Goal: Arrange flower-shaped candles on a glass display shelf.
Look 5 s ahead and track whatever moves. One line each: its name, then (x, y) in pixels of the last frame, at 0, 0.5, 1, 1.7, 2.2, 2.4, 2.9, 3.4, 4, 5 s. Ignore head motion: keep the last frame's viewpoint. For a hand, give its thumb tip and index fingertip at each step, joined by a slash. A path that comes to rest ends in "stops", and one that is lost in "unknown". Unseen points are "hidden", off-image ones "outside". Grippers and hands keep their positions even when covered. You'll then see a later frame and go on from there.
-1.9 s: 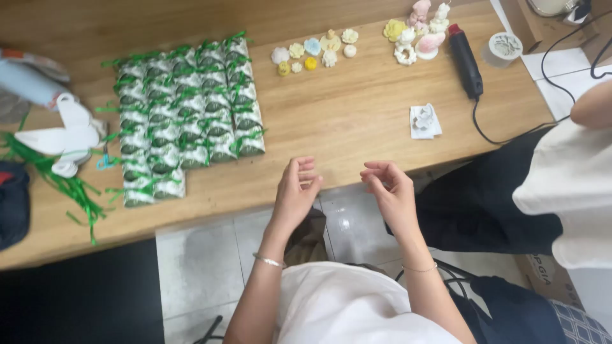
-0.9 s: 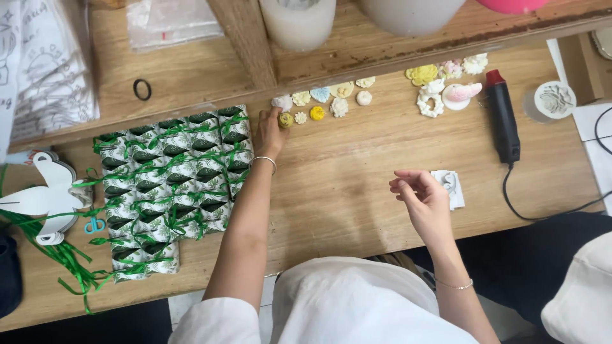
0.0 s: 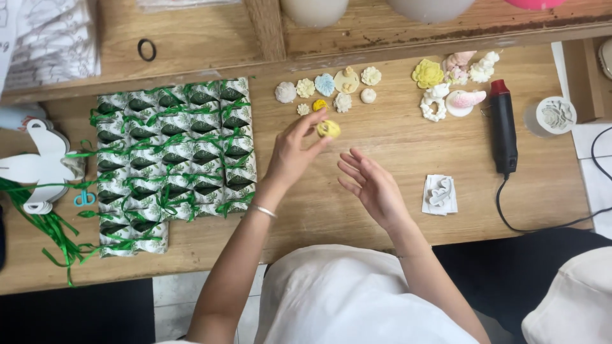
small yellow animal-shaped candle: (329, 129) (360, 162) (345, 173) (250, 273) outside outside outside outside outside outside
left hand: (331, 138)/(326, 108) (368, 176)/(357, 142) (369, 177)/(334, 171) (238, 302)/(232, 270) outside outside outside outside outside outside
right hand: (367, 162)/(352, 150) (399, 150)/(357, 144) (380, 160)/(339, 159) (272, 273)/(253, 253) outside outside outside outside outside outside

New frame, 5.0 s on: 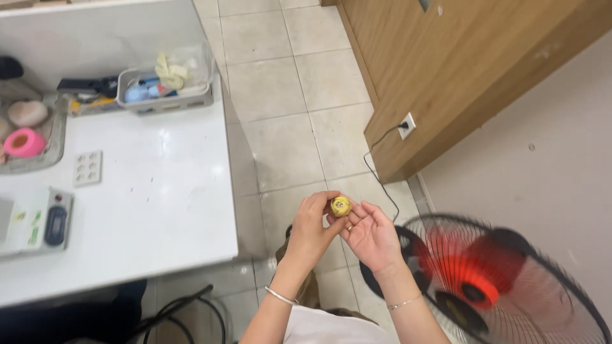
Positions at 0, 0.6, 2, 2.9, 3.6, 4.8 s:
small yellow animal-shaped candle: (339, 206) (314, 10) outside outside outside outside
left hand: (343, 219)/(336, 194) (316, 7)/outside outside outside outside outside
right hand: (365, 203)/(339, 198) (337, 29)/(324, 26) outside outside outside outside

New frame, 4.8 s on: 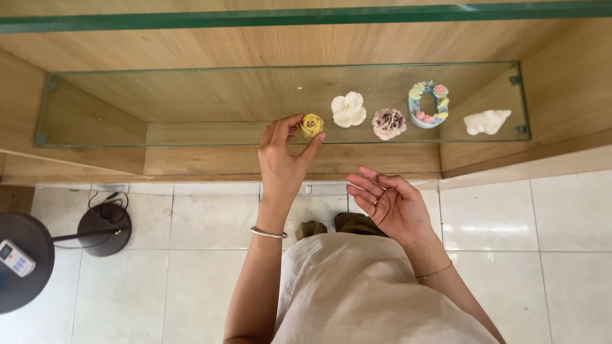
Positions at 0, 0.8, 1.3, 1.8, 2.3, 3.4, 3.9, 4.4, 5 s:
left hand: (322, 135)/(302, 118) (341, 180)/(327, 160) (529, 291)/(536, 269) outside outside outside outside outside outside
right hand: (385, 178)/(361, 170) (389, 220)/(369, 205) (552, 310)/(536, 279) outside outside outside outside outside outside

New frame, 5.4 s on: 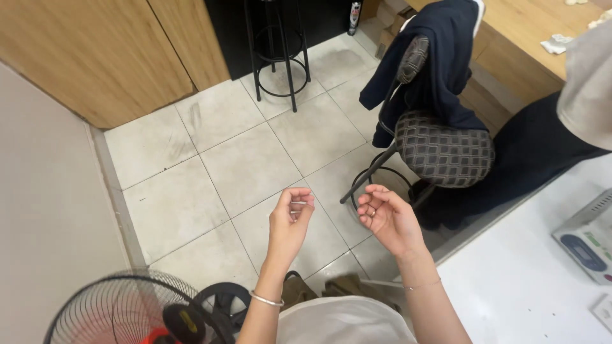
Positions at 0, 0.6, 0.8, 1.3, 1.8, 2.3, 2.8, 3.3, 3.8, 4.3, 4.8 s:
left hand: (310, 205)/(308, 193) (318, 46)/(318, 40) (328, 19)/(330, 14) outside outside outside outside outside outside outside outside
right hand: (379, 192)/(371, 191) (347, 42)/(341, 43) (354, 13)/(349, 13) outside outside outside outside outside outside outside outside

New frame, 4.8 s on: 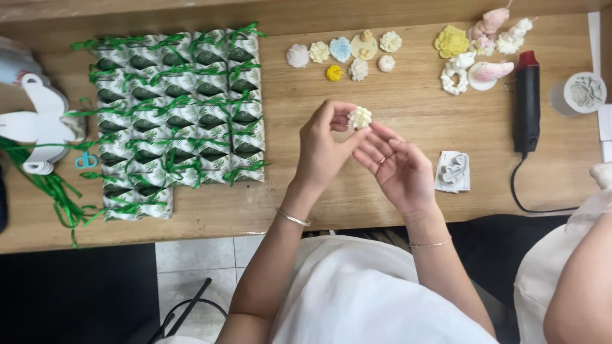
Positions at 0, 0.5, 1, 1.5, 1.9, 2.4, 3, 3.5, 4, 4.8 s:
small cream spiky flower candle: (360, 118) (313, 140) (261, 185) (253, 276) outside outside outside outside outside outside
left hand: (367, 128)/(353, 109) (319, 154)/(308, 131) (273, 198)/(252, 175) (268, 274)/(240, 275) outside outside outside outside outside outside
right hand: (396, 142)/(373, 124) (354, 155)/(327, 131) (306, 184)/(281, 160) (281, 236)/(250, 238) outside outside outside outside outside outside

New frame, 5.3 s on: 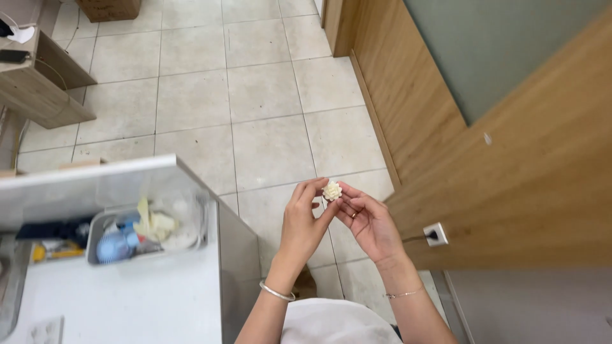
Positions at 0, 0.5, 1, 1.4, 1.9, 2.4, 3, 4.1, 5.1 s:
small cream spiky flower candle: (332, 190) (311, 36) outside outside outside outside outside outside outside
left hand: (338, 201)/(328, 181) (316, 43)/(308, 32) outside outside outside outside outside outside outside
right hand: (356, 200)/(339, 185) (330, 51)/(319, 49) outside outside outside outside outside outside outside

